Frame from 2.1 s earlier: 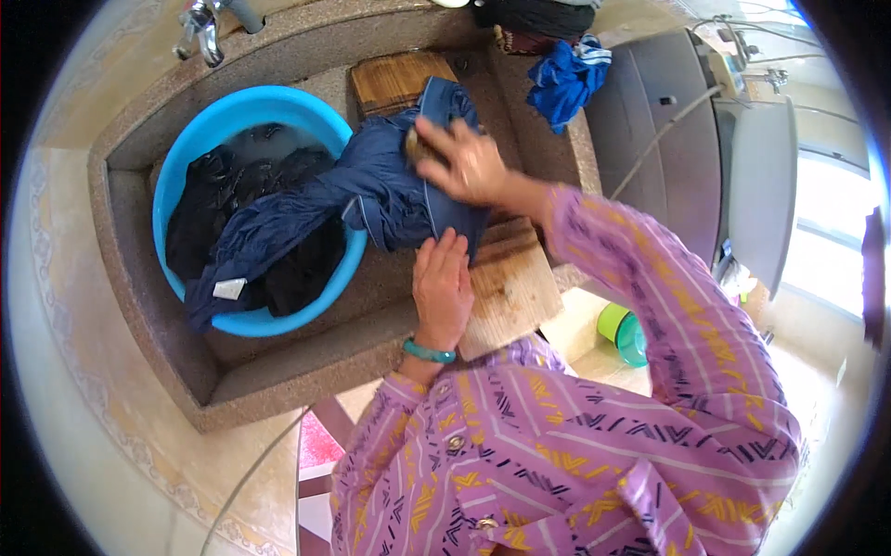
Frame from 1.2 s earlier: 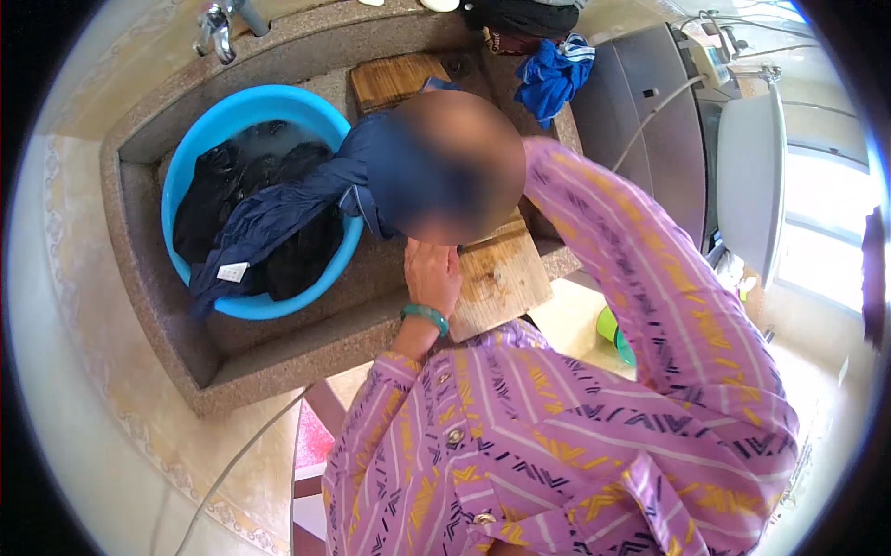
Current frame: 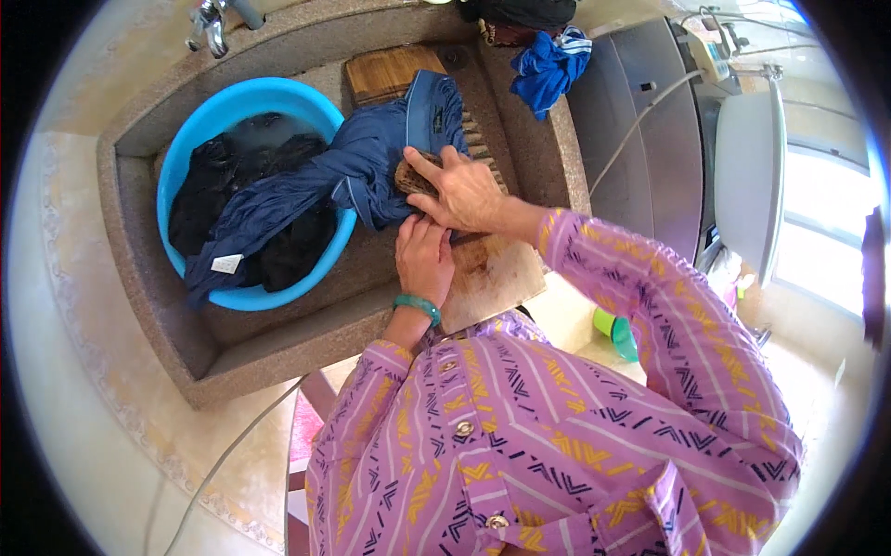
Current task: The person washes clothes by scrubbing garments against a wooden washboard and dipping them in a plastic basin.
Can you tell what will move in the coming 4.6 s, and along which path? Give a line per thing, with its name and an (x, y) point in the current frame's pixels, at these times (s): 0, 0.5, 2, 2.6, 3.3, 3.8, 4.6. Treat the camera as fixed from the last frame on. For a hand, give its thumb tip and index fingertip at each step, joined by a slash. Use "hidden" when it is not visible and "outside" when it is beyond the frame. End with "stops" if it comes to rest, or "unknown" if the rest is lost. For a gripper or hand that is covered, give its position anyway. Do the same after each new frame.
navy blue garment: (362, 164) (362, 163) (417, 54) (405, 37) (445, 181) (430, 173) (444, 196)
wooden scrub brush: (412, 174) (413, 149) (570, 200) hidden hidden hidden hidden
left hand: (445, 235)/(447, 216) (444, 236)/(446, 217) (344, 195)/(282, 127) outside (421, 118)/(414, 121) (415, 109)/(406, 112) (427, 139)/(419, 136)
right hand: (416, 183)/(415, 140) (417, 150)/(427, 113) outside (524, 66)/(506, 45) (436, 121)/(443, 118) (435, 105)/(446, 111) (438, 131)/(439, 134)

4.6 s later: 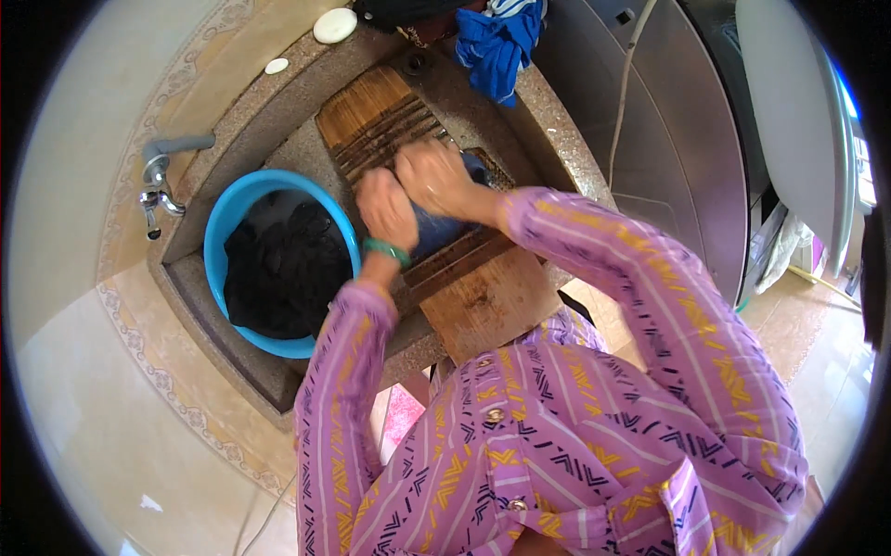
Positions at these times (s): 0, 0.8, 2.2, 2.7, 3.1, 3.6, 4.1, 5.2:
navy blue garment: (437, 227) (430, 234) (399, 209) (399, 210) (388, 199) (406, 216) (437, 85) (478, 30)
left hand: (398, 181)/(395, 176) (388, 177)/(390, 182) (376, 155)/(376, 159) (379, 161)/(379, 164) (413, 214)/(409, 205) (392, 183)/(397, 191) (387, 33)/(399, 49) (479, 80)/(437, 72)
right hand: (406, 169)/(413, 166) (397, 178)/(412, 166) (391, 150)/(404, 154) (395, 162)/(404, 161) (418, 208)/(422, 197) (401, 182)/(411, 185) (417, 27)/(424, 22) (463, 7)/outside

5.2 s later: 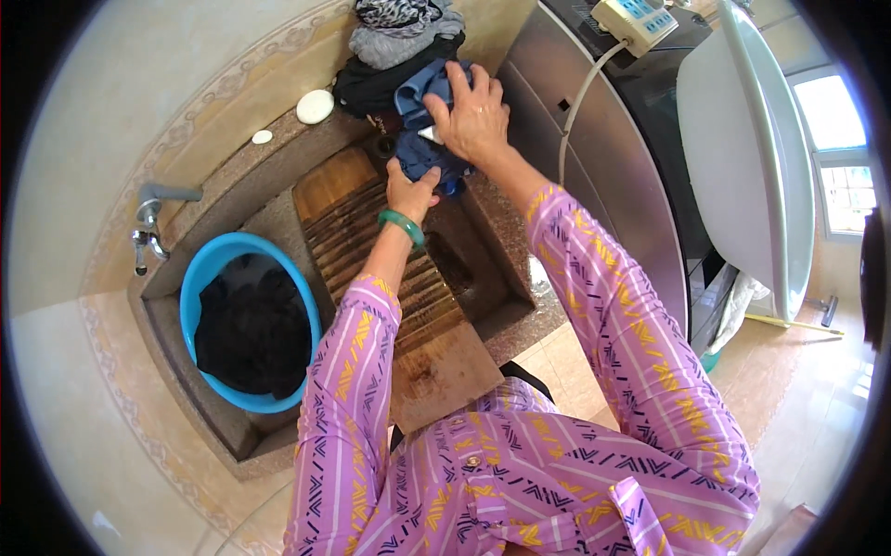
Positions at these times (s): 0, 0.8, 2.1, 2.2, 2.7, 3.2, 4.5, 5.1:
black garment: hidden (274, 321) (195, 307) (206, 284) (386, 254) (359, 266) (375, 262) (385, 261)
left hand: (437, 167)/(403, 156) (278, 347)/(269, 343) (222, 316)/(202, 297) (203, 312)/(190, 294) (334, 263)/(324, 256) (296, 268)/(307, 285) (333, 224)/(325, 236) (352, 221)/(342, 221)
right hand: (426, 96)/(452, 63) (388, 194)/(385, 187) (133, 313)/(120, 297) (202, 237)/(205, 231) (407, 201)/(402, 194) (340, 210)/(357, 194) (345, 200)/(360, 192) (358, 215)/(373, 207)

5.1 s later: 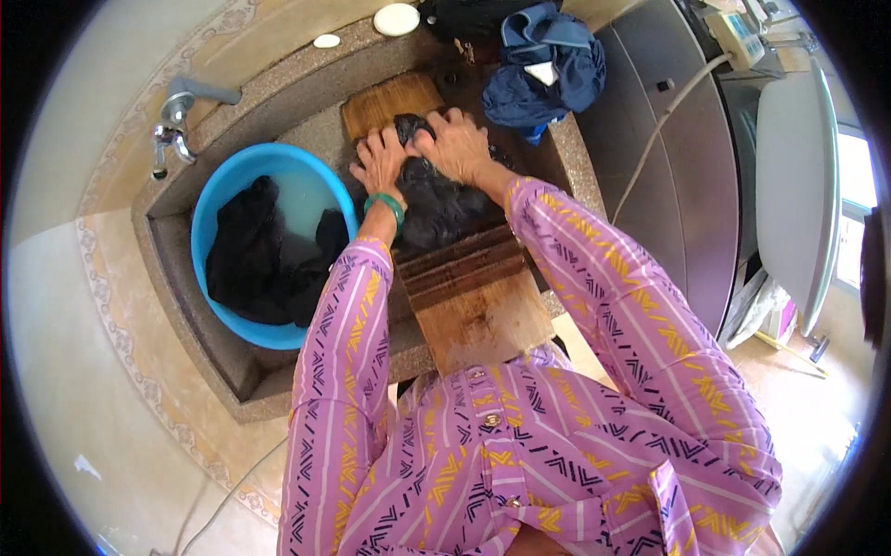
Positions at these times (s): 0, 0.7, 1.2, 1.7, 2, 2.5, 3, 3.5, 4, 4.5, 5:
black garment: (439, 195) (454, 225) (447, 213) (448, 214) (448, 212) (448, 218) (437, 199) (442, 224) (429, 187) (440, 208) (442, 200)
left hand: (409, 148)/(395, 146) (439, 208)/(422, 184) (420, 176)/(417, 186) (411, 160)/(403, 155) (425, 171)/(413, 162) (419, 164)/(414, 171) (449, 224)/(434, 229) (433, 190)/(423, 205) (403, 120)/(375, 125) (445, 230)/(434, 232) (412, 142)/(406, 148)
right hand: (421, 141)/(436, 136) (442, 180)/(447, 177) (424, 159)/(437, 159) (427, 148)/(435, 145) (428, 146)/(432, 143) (422, 147)/(431, 145) (454, 219)/(458, 211) (435, 182)/(446, 182) (417, 105)/(448, 104) (453, 234)/(459, 227) (429, 129)/(432, 134)

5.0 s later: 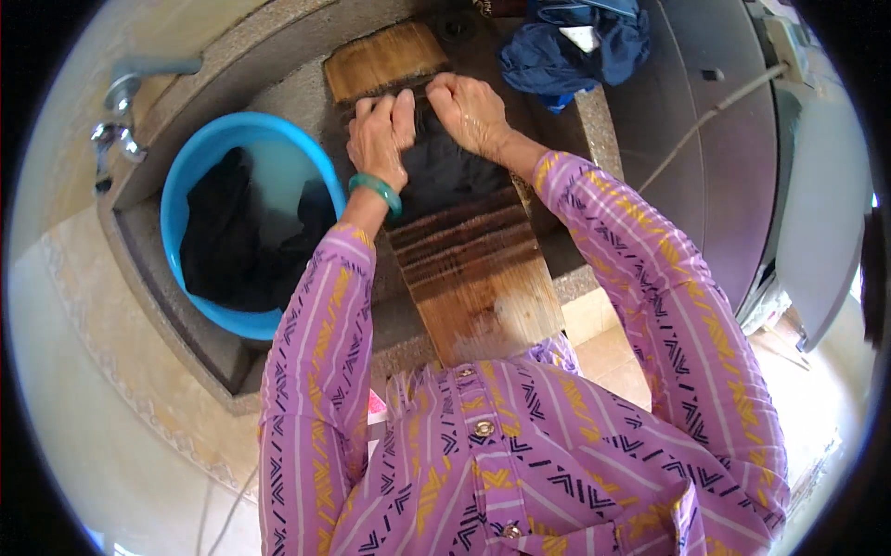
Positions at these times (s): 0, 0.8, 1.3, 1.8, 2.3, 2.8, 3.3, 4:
black garment: (443, 170) (210, 296) (139, 432) (182, 304) (260, 257) (313, 272) (337, 235) (286, 260)
left hand: (408, 103)/(399, 109) (95, 412)/(76, 380) unknown
right hand: (429, 88)/(431, 93) (418, 57)/(412, 70) (247, 326)/(213, 221) (80, 338)/(59, 298) (381, 128)/(388, 108) (340, 222)/(324, 204) (428, 243)/(450, 219) (366, 147)/(366, 142)

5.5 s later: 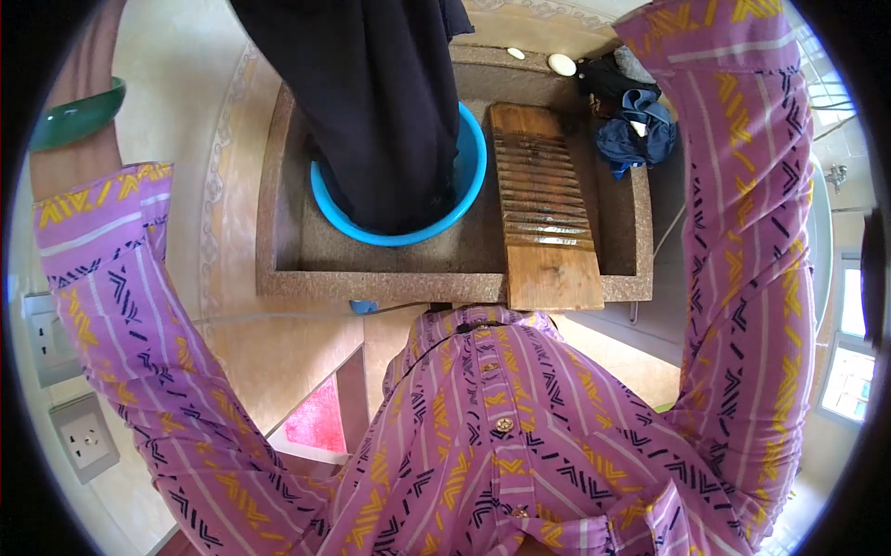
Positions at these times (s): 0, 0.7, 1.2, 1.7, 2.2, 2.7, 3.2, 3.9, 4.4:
black garment: (376, 97) (363, 60) (414, 133) (415, 170) (409, 182) (431, 66) (553, 167) (558, 169) (553, 202)

